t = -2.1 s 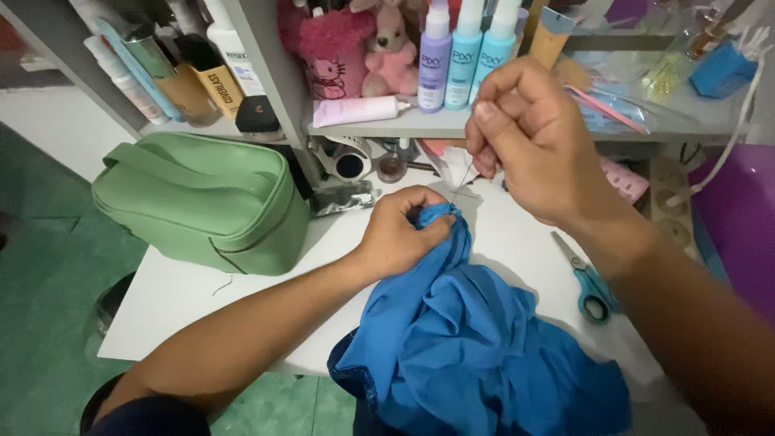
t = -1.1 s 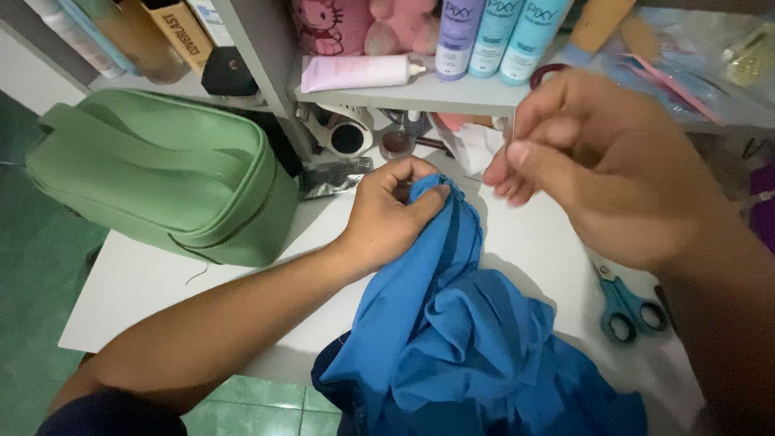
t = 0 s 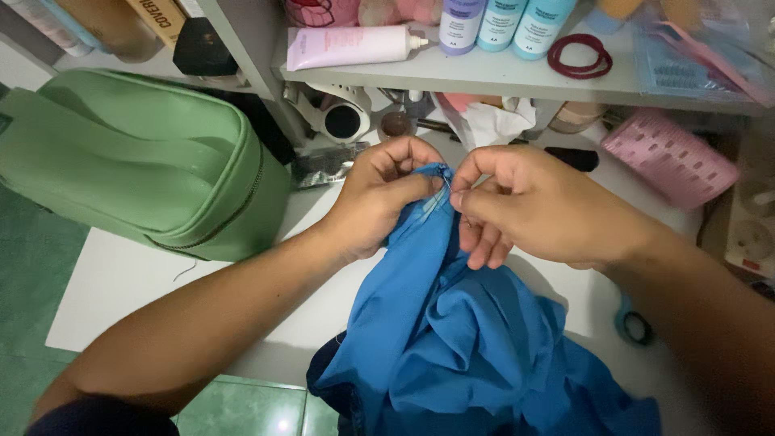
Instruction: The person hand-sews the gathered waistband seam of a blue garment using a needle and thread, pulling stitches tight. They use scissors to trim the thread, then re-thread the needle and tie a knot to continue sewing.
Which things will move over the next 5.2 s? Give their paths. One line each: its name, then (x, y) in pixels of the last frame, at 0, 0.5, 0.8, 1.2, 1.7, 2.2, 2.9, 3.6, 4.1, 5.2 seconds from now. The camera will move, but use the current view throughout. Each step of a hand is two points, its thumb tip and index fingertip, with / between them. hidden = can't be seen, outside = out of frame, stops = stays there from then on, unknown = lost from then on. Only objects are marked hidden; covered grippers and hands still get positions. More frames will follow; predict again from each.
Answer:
blue garment: (463, 321) (476, 318) (472, 307) (472, 308) (487, 312) (496, 312) (495, 313) (500, 307) (503, 306) (508, 315)
threaded sewing needle: (449, 189) (467, 185) (462, 171) (463, 170) (474, 171) (482, 173) (479, 174) (480, 170) stops
left hand: (438, 183)/(441, 173) (444, 172)/(444, 163) (440, 160)/(441, 152) (442, 164)/(442, 154) (454, 153)/(451, 154) (459, 149)/(458, 154) (457, 148)/(456, 152) (458, 149)/(474, 145) stops
right hand: (455, 194)/(455, 211) (474, 190)/(473, 202) (467, 180)/(467, 188) (469, 177)/(465, 184) (478, 185)/(479, 184) (487, 189)/(484, 185) (487, 190)/(485, 185) (485, 185)/(481, 179) (492, 184)/(487, 181) (494, 182)/(485, 175)

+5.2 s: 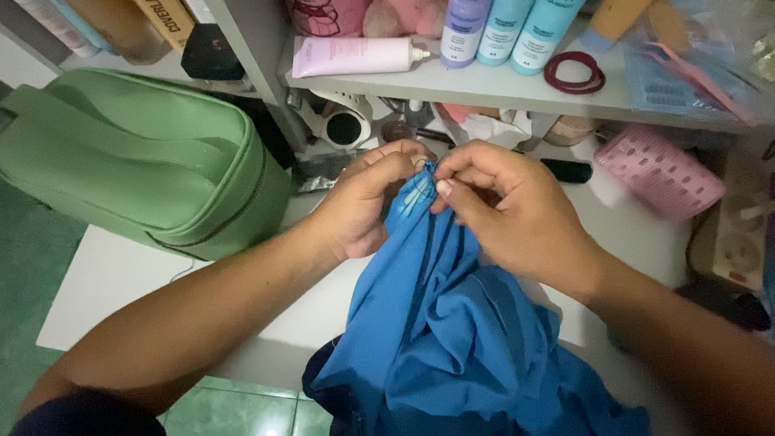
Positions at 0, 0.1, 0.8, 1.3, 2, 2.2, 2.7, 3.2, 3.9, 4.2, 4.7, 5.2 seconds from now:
blue garment: (455, 320) (458, 320) (448, 310) (449, 310) (448, 302) (448, 303) (447, 301) (439, 299) (441, 293) (445, 293) stops
threaded sewing needle: (435, 178) (435, 180) (434, 176) (435, 177) (433, 172) (424, 151) (440, 163) (444, 161) (441, 158) (454, 154) (499, 126) (490, 119)
left hand: (417, 161)/(429, 159) (417, 158)/(427, 157) (416, 160)/(423, 160) (415, 157)/(419, 160) (419, 162)/(428, 167) (418, 162)/(425, 164) (432, 171)/(436, 172) (432, 180)/(436, 175) (437, 185)/(441, 179) (445, 198)/(445, 193) (456, 201)/(453, 195) (449, 205)/(438, 200)
right hand: (443, 192)/(436, 186) (446, 197)/(438, 186) (442, 188)/(440, 181) (442, 191)/(444, 188) (438, 187)/(438, 183) (449, 180)/(446, 152) (443, 167)/(440, 162) (445, 152)/(446, 143) (444, 163)/(441, 159) (461, 148)/(461, 143) (503, 121)/(497, 120) (490, 122)/(491, 114)

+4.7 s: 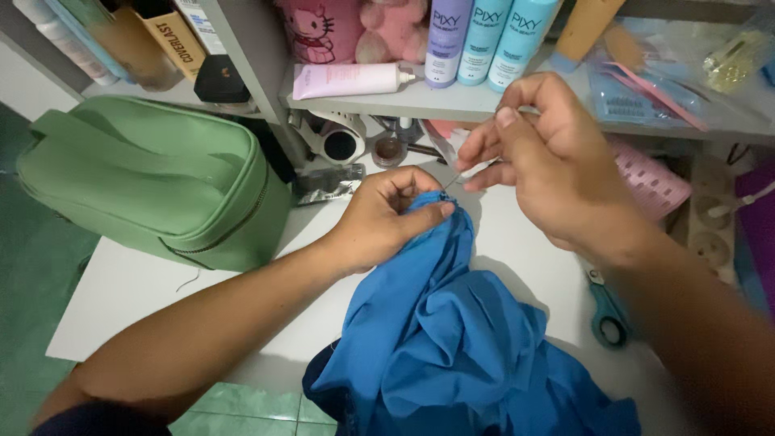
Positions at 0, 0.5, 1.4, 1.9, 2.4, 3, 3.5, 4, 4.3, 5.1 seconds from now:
threaded sewing needle: (498, 119) (487, 106) (487, 83) (487, 134) (458, 198) (449, 212) (448, 213) (445, 211) (449, 208) (444, 203)
left hand: (450, 213)/(445, 205) (441, 217)/(427, 212) (441, 214)/(425, 214) (423, 201)/(428, 193) (425, 194)/(418, 185) (427, 195)/(421, 175) (433, 201)/(434, 181) (431, 203)/(432, 189) (434, 205)/(437, 194) (431, 197)/(434, 187)
right hand: (503, 112)/(495, 111) (487, 110)/(487, 100) (492, 80)/(491, 78) (492, 123)/(494, 110) (475, 201)/(457, 199) (461, 211)/(450, 213) (454, 220)/(447, 224) (453, 221)/(444, 223) (457, 220)/(449, 221) (455, 227)/(442, 217)

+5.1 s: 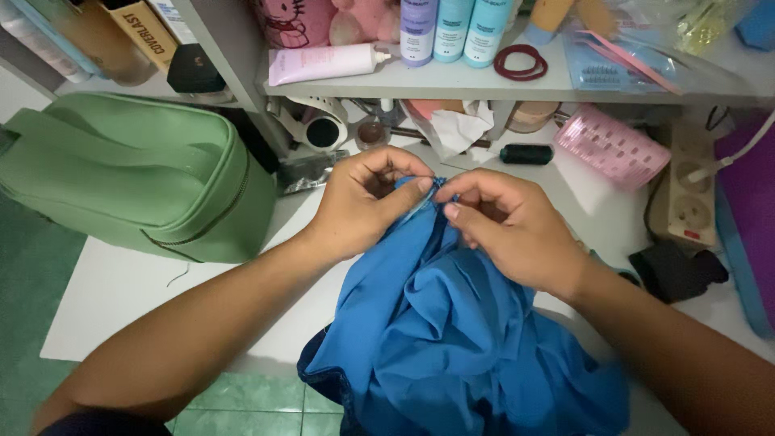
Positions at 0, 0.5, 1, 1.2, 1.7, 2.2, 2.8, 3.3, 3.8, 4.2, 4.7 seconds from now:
threaded sewing needle: (437, 191) (436, 192) (440, 196) (446, 191) (450, 188) (448, 191) (463, 189) (507, 135) (512, 133) (520, 124) (486, 156)
left hand: (425, 186)/(427, 177) (425, 187)/(430, 184) (428, 197)/(434, 189) (423, 186)/(430, 181) (431, 193)/(437, 189) (442, 221)/(448, 217) (441, 220)/(444, 216) (443, 217)/(449, 216) (448, 226)/(452, 224) (447, 232)/(451, 227) (446, 206)/(447, 208)
right hand: (449, 213)/(436, 205) (450, 213)/(440, 202) (450, 210)/(442, 207) (456, 206)/(451, 205) (462, 198)/(456, 193) (461, 202)/(453, 198) (464, 191)/(461, 191) (510, 138)/(506, 138) (521, 135)/(510, 137) (526, 131)/(521, 129) (495, 162)/(493, 151)

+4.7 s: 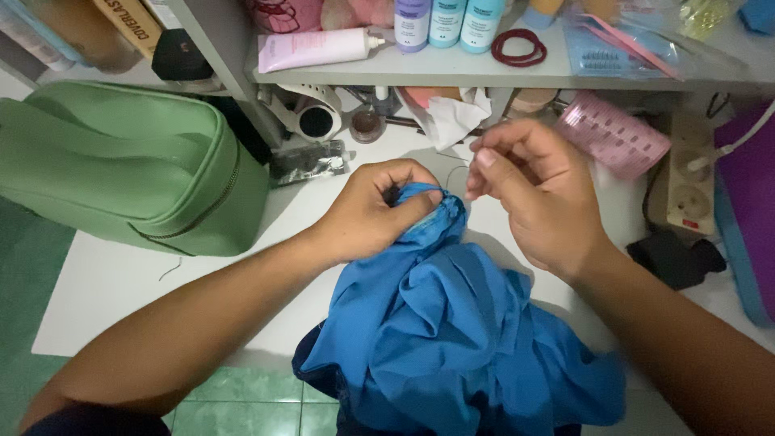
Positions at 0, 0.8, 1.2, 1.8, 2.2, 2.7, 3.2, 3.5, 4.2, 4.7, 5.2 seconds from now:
blue garment: (438, 317) (437, 309) (437, 309) (434, 312) (434, 307) (430, 304) stops
threaded sewing needle: (480, 150) (447, 176) (448, 178) (477, 157) (462, 166) (431, 187) (429, 186) (430, 186) stops
left hand: (438, 201)/(440, 203) (426, 182)/(423, 185) (425, 186)/(425, 182) (432, 210)/(435, 188) (417, 179)/(420, 159) (420, 175)/(420, 159) (417, 179)/(419, 165) stops
right hand: (489, 157)/(487, 145) (458, 184)/(452, 180) (458, 193)/(453, 189) (492, 160)/(481, 155) (472, 168)/(467, 162) (439, 193)/(433, 196) (440, 194)/(432, 195) (440, 194)/(435, 195) (442, 192)/(437, 189) (448, 189)/(446, 189) (447, 194)/(445, 193)

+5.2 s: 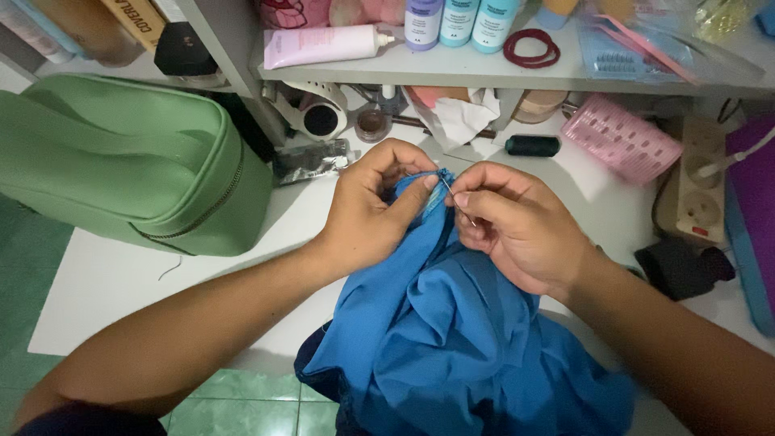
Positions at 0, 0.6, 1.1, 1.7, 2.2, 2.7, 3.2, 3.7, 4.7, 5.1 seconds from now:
right hand: (463, 200)/(461, 199) (460, 201)/(457, 201) (454, 204)/(450, 203) (459, 205)/(456, 205) (456, 203)/(453, 206) (456, 204)/(453, 206) (455, 198)/(444, 192) (459, 201)/(450, 204) (465, 204)/(460, 207) (463, 203)/(458, 206)

